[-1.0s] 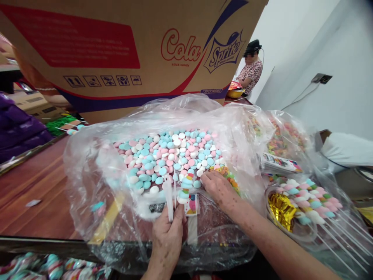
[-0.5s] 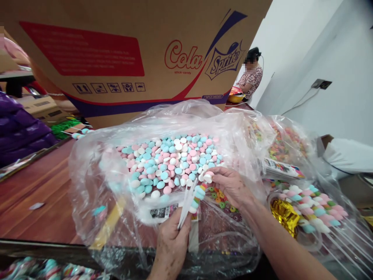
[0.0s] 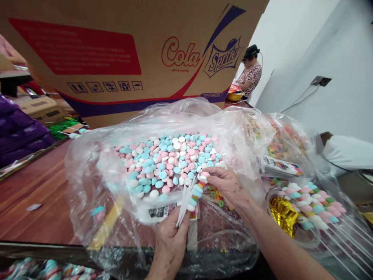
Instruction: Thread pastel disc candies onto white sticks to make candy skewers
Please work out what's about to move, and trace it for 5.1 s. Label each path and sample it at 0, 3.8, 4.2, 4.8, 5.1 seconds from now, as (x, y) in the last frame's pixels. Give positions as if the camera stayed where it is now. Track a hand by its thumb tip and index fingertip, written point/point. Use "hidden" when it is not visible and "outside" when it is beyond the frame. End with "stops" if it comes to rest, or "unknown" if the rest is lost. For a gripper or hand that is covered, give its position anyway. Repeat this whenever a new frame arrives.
bunch of white sticks: (185, 204) (170, 203) (174, 212) (157, 222) (161, 215)
left hand: (189, 212)/(189, 227) (184, 206)/(186, 225) (184, 214)/(188, 234) (172, 219)/(181, 234) (174, 213)/(181, 233)

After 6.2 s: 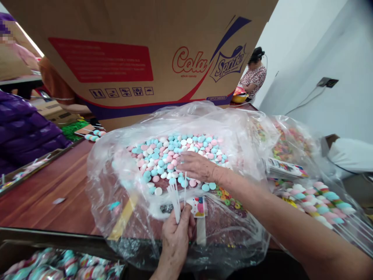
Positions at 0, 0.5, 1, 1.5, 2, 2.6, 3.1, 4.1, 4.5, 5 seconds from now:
bunch of white sticks: (175, 202) (180, 201) (181, 202) (182, 202) (183, 202) (181, 198) (183, 201) (188, 202) (196, 198) (196, 198)
candy skewer with mixed discs: (185, 191) (188, 192) (190, 194) (193, 195) hidden hidden (194, 196) (202, 193) (205, 192) (205, 191)
left hand: (191, 204)/(193, 222) (195, 204)/(195, 222) (196, 204)/(195, 218) (196, 206)/(196, 220) (197, 205)/(197, 214) (196, 205)/(195, 206) (197, 205)/(196, 206) (198, 207)/(199, 215) (199, 208)/(202, 216) (200, 207)/(203, 214)
right hand: (183, 171)/(178, 168) (219, 180)/(219, 184) (218, 179)/(213, 179) (212, 166)/(205, 163) (220, 173)/(218, 177) (218, 179)/(214, 181) (221, 186)/(215, 182) (219, 179)/(214, 176) (218, 173)/(220, 169) (217, 173)/(216, 169)

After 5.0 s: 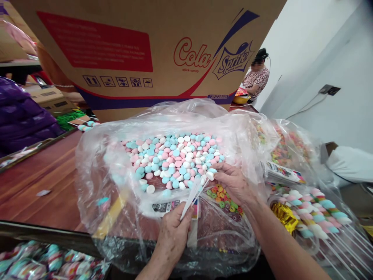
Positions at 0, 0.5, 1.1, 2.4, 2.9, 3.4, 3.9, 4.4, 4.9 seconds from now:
bunch of white sticks: (190, 199) (189, 199) (188, 200) hidden hidden hidden (181, 196) (193, 199) (192, 198)
candy skewer with mixed discs: (200, 192) (200, 191) (196, 195) hidden hidden hidden (191, 197) (199, 199) (199, 198)
white disc candy: (210, 176) (210, 175) (199, 187) hidden hidden hidden (189, 202) (196, 204) (196, 203)
blue disc candy: (213, 171) (213, 170) (206, 175) hidden hidden hidden (191, 197) (199, 199) (198, 198)
right hand: (213, 175)/(212, 170) (214, 174)/(213, 169) (209, 179)/(203, 171) (218, 186)/(217, 189) (217, 188)/(209, 187) (216, 192)/(209, 192) (212, 186)/(210, 187) (214, 178)/(214, 175) (214, 180)/(211, 177)

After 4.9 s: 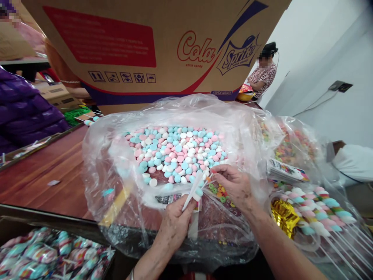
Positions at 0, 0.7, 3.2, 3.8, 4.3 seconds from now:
bunch of white sticks: (193, 191) (180, 191) (180, 191) (192, 192) (192, 191)
candy skewer with mixed discs: (199, 192) (190, 189) (191, 188) (199, 191) (199, 190)
white disc candy: (196, 197) (189, 193) (189, 193) (196, 196) (195, 196)
blue disc candy: (199, 192) (190, 188) (191, 187) (199, 192) (198, 191)
orange ring candy: (210, 172) (194, 183) (194, 183) (202, 188) (201, 187)
left hand: (195, 201)/(197, 211) (189, 198)/(191, 204) (189, 198)/(192, 202) (194, 201)/(196, 211) (194, 201)/(197, 210)
right hand: (215, 175)/(212, 172) (216, 170)/(209, 168) (216, 181)/(212, 184) (215, 170)/(214, 165) (214, 167)/(213, 164)

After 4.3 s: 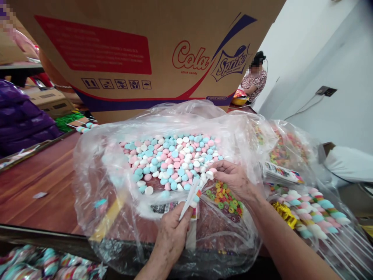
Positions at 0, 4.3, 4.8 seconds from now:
right hand: (212, 173)/(211, 169) (216, 188)/(213, 191) (216, 188)/(211, 190)

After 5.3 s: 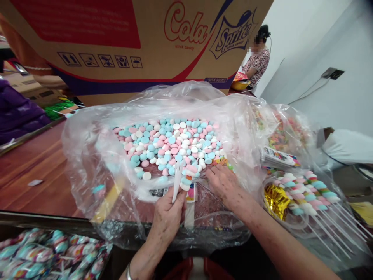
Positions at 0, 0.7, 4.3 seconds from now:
bunch of white sticks: hidden (192, 187) (180, 185)
candy skewer with mixed discs: hidden (199, 183) (190, 179)
orange ring candy: hidden (201, 183) (191, 179)
white disc candy: hidden (202, 178) (192, 175)
green ring candy: hidden (212, 164) (198, 167)
right hand: (213, 179)/(207, 179) (213, 165)/(215, 163) (209, 166)/(208, 165)

